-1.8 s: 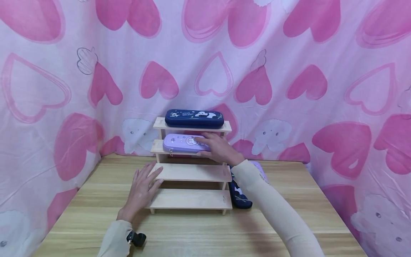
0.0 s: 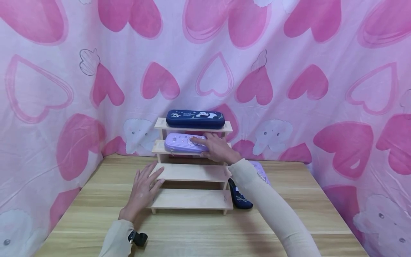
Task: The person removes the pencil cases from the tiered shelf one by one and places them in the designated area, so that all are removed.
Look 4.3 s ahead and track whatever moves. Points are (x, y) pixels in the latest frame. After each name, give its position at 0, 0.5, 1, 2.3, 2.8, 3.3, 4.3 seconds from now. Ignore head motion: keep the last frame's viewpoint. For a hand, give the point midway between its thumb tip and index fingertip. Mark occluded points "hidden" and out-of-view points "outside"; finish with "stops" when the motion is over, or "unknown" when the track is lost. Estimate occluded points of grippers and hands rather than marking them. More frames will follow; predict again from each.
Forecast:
purple cartoon pencil case: (192, 144) (194, 144) (196, 144) (209, 147) (217, 148) (226, 149) (249, 152)
right hand: (195, 147) (197, 148) (200, 148) (216, 154) (224, 156) (233, 156) (256, 159)

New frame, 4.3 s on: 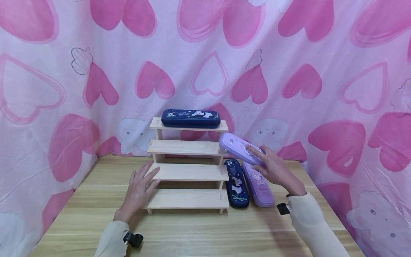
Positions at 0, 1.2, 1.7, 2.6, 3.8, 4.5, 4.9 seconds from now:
purple cartoon pencil case: (245, 151) (266, 159) (272, 165) (274, 173) (275, 179) stops
right hand: (251, 158) (271, 166) (276, 170) (277, 175) (278, 181) stops

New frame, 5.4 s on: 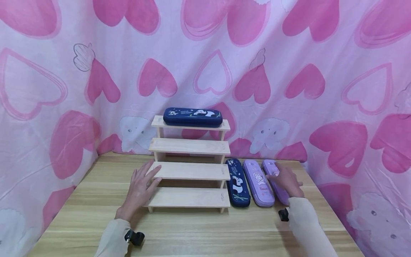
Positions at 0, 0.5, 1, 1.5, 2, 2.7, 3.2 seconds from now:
right hand: (273, 171) (254, 152) (240, 135) (225, 123) (213, 118) (201, 116) (195, 116)

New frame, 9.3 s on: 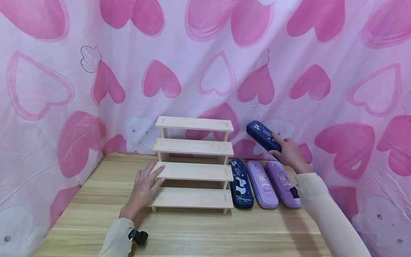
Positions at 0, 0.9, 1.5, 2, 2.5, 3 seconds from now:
navy panda pencil case: (267, 140) (282, 153) (292, 166) (297, 174) (300, 179) (302, 181)
right hand: (273, 142) (287, 157) (298, 169) (303, 177) (305, 181) (306, 183)

